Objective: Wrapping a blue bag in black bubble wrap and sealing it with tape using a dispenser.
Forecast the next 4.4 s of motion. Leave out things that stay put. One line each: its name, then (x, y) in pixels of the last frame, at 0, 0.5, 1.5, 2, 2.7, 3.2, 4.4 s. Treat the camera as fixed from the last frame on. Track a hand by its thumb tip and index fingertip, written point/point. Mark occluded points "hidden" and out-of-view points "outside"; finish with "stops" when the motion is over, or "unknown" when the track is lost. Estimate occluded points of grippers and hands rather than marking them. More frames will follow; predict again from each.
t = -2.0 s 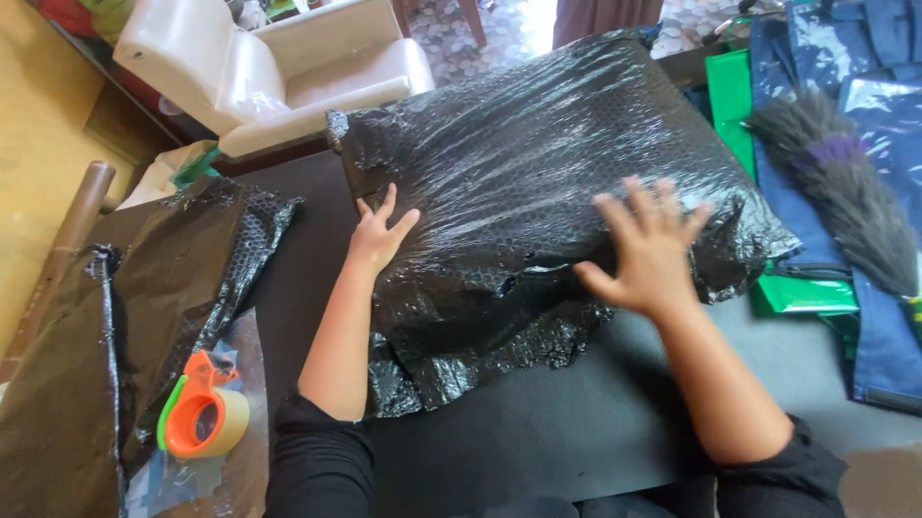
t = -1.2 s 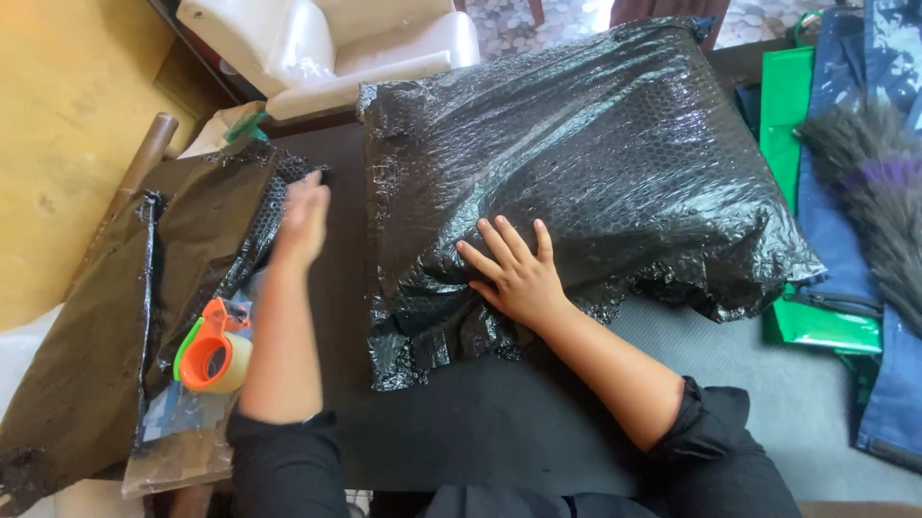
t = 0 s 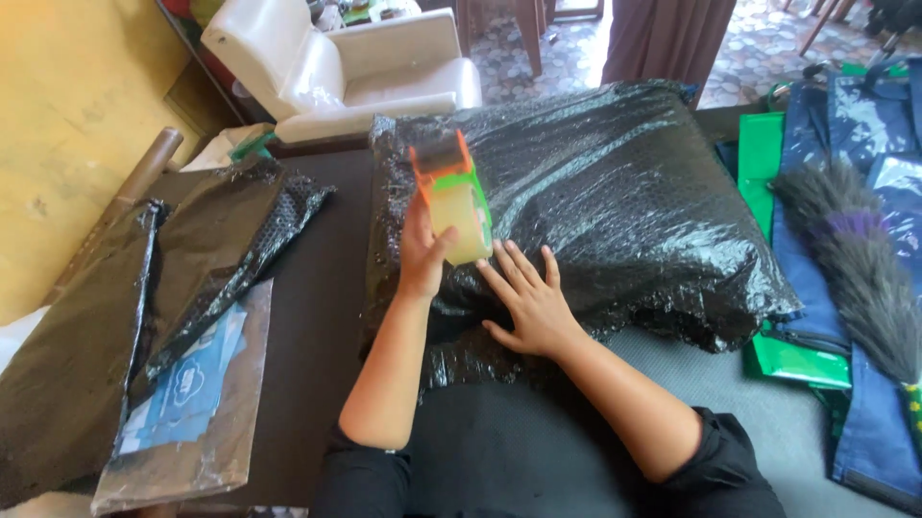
blue bag wrapped in black bubble wrap: (569, 230) (556, 212) stops
orange and green tape dispenser: (454, 204) (491, 232) (540, 282) (553, 288) (561, 290) (560, 287) (584, 311)
left hand: (460, 229)/(427, 180) (508, 277)/(458, 192) (557, 339)/(522, 239) (566, 348)/(521, 261) (581, 358)/(560, 337) (572, 354)/(564, 337) (565, 378)/(556, 358)
right hand: (487, 325)/(479, 264) (539, 270)/(542, 249) (588, 262)/(596, 240) (591, 252)/(589, 256) (610, 240)/(611, 247) (604, 244)/(615, 247) (666, 301)/(687, 309)

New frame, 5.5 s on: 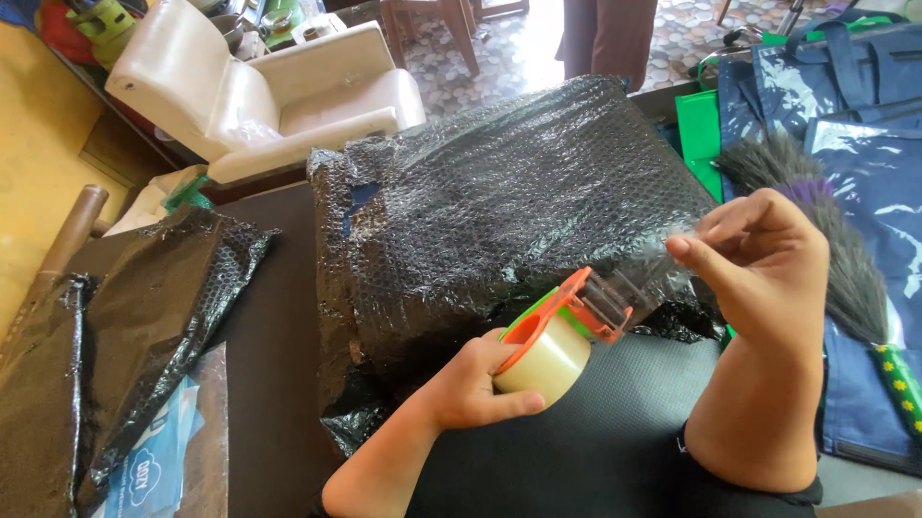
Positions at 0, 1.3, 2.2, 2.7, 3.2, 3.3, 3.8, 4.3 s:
blue bag wrapped in black bubble wrap: (507, 230) (507, 230) (507, 230) (507, 230) (507, 230) (507, 230) (514, 255) (576, 268)
orange and green tape dispenser: (555, 342) (530, 359) (530, 364) (279, 311) (237, 360) (245, 360) (250, 375) (250, 375)
strip of clear tape: (651, 262) (623, 263) (613, 305) (588, 232) (594, 239) (599, 237) (590, 260) (526, 275)
left hand: (541, 409)/(525, 388) (514, 464)/(480, 408) (544, 450)/(506, 417) (358, 370)/(289, 283) (285, 368)/(262, 384) (296, 367)/(274, 379) (349, 303)/(334, 270) (482, 442)/(453, 364)
right hand: (672, 241)/(720, 245) (642, 213)/(678, 223) (555, 273)/(588, 269) (603, 231)/(651, 206) (626, 227)/(647, 203) (634, 222)/(648, 205) (608, 261)/(608, 231) (545, 329)/(521, 261)

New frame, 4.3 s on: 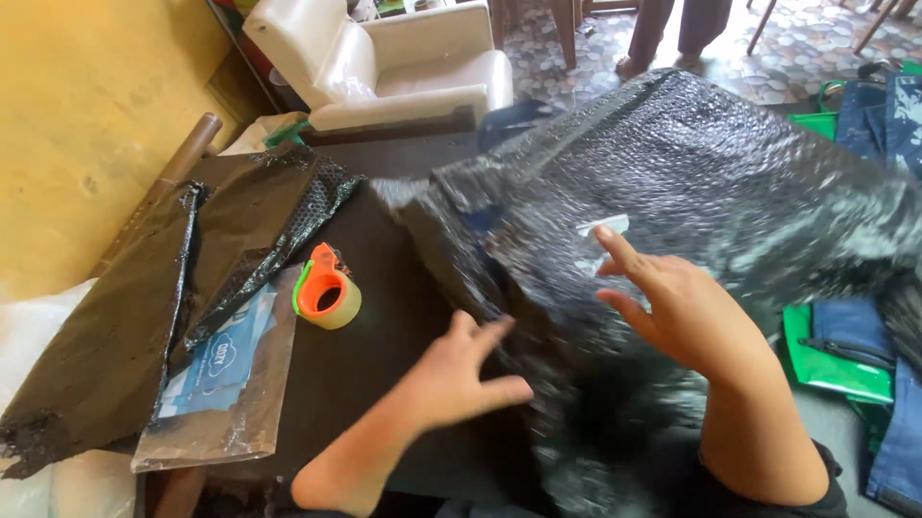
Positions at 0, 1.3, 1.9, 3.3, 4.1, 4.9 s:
blue bag wrapped in black bubble wrap: (655, 245) (683, 239) (697, 244) (665, 254) (647, 241) (642, 243)
strip of clear tape: (601, 246) (681, 322) (763, 335) (598, 353) (590, 293) (580, 290)
left hand: (525, 386)/(509, 318) (556, 267)/(571, 257) (547, 283)/(567, 275) (560, 338)/(556, 312) (567, 337)/(560, 308) (569, 338)/(562, 307)
right hand: (607, 302)/(601, 230) (664, 363)/(699, 323) (685, 340)/(778, 338) (634, 377)/(596, 334) (582, 328)/(594, 261) (580, 291)/(584, 290)

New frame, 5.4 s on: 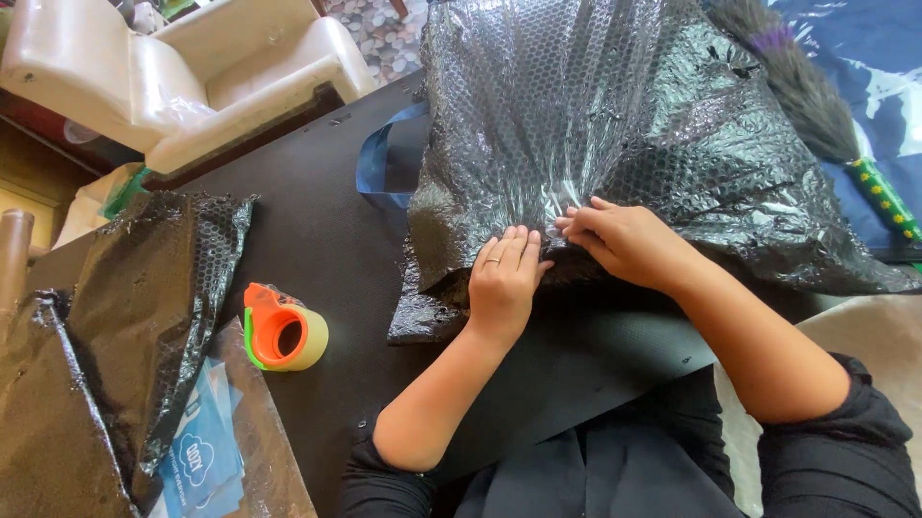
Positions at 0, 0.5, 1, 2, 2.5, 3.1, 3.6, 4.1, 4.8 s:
blue bag wrapped in black bubble wrap: (598, 137) (607, 131) (606, 133) (615, 134) (609, 130) (534, 154) (516, 160) (510, 156) (518, 185)
left hand: (553, 259)/(535, 235) (553, 258)/(538, 238) (560, 271)/(547, 239) (589, 332)/(561, 250) (537, 264)/(576, 245) (369, 251)/(312, 219) (420, 313)/(399, 266) (349, 295)/(297, 276) (370, 360)/(295, 333)
right hand: (570, 238)/(579, 238) (575, 239)/(581, 238) (566, 306)/(570, 258) (543, 276)/(553, 195) (736, 171)/(785, 112) (556, 376)/(540, 302) (622, 346)/(594, 306) (717, 125)/(731, 86) (721, 242)/(760, 180)

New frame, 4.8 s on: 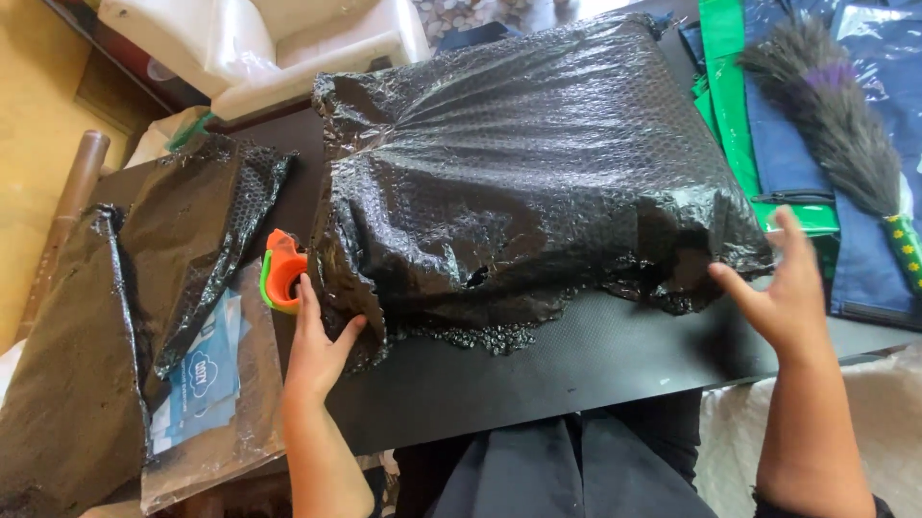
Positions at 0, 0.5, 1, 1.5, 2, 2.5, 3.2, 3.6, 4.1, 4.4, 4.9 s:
blue bag wrapped in black bubble wrap: (526, 176) (510, 191) (485, 188) (505, 186) (516, 175) (526, 166) (530, 141) (546, 131) (548, 127) (548, 129) (526, 101)
left hand: (359, 312)/(299, 274) (383, 327)/(352, 274) (388, 331)/(370, 286) (410, 344)/(413, 312) (486, 338)/(489, 321) (497, 286)/(510, 278) (520, 344)/(506, 274) (498, 321)/(498, 276) (479, 266)/(488, 258) (472, 237)/(477, 239) (460, 177)/(454, 165)
right hand: (719, 268)/(772, 213) (477, 322)/(437, 300) (471, 197)/(445, 181) (436, 298)/(423, 294) (478, 313)/(450, 293) (542, 279)/(537, 270) (534, 282)/(534, 282) (523, 258)/(528, 262) (534, 253)/(533, 255) (526, 278)/(532, 283) (543, 245)/(537, 202)

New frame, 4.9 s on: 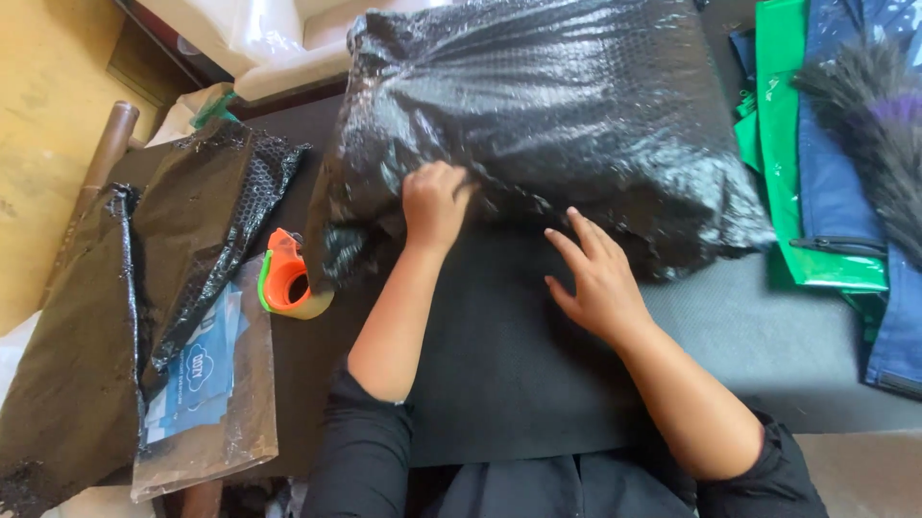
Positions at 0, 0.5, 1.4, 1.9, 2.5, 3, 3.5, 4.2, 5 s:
orange and green tape dispenser: (291, 279) (287, 291) (278, 318) (532, 336) (537, 335) (533, 325) (533, 328) (534, 330) (538, 323)
left hand: (470, 192)/(465, 180) (340, 256)/(314, 235) (337, 351)/(239, 319) (552, 399)/(501, 296) (557, 394)/(503, 306) (556, 380)/(542, 347) (554, 384)/(544, 359) (559, 383)/(544, 353) (551, 372)/(537, 361)
right hand: (551, 278)/(548, 232) (582, 252)/(594, 215) (549, 305)/(545, 283) (555, 290)/(552, 257) (554, 291)/(558, 288) (555, 273)/(555, 278) (557, 277)/(568, 278) (557, 278)/(560, 282) (563, 274)/(573, 273)

